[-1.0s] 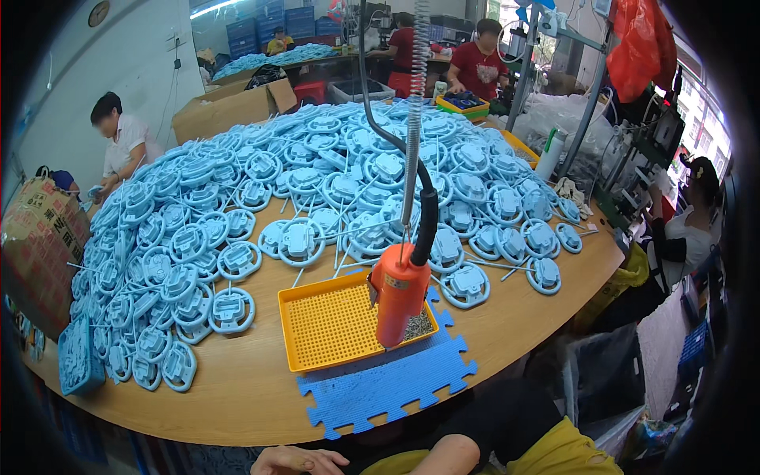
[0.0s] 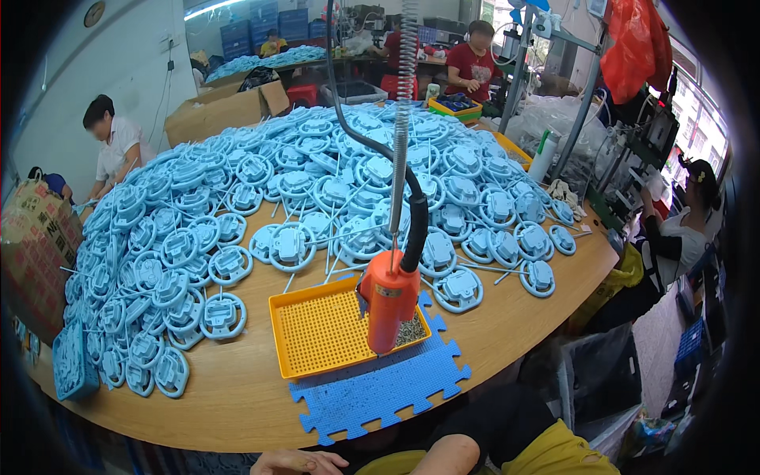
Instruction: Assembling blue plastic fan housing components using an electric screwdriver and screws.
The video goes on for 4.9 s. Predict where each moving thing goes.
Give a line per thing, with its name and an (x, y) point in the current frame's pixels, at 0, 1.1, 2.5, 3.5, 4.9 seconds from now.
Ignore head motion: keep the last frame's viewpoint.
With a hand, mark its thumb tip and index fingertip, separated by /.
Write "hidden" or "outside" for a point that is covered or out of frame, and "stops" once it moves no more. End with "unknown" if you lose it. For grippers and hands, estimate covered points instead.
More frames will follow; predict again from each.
light blue plastic fan housing: (245, 198) (245, 198) (245, 198) (263, 166) (242, 216)
left hand: outside/(310, 462) outside/(311, 460) outside (272, 187)/(265, 163) (245, 237)/(238, 210)

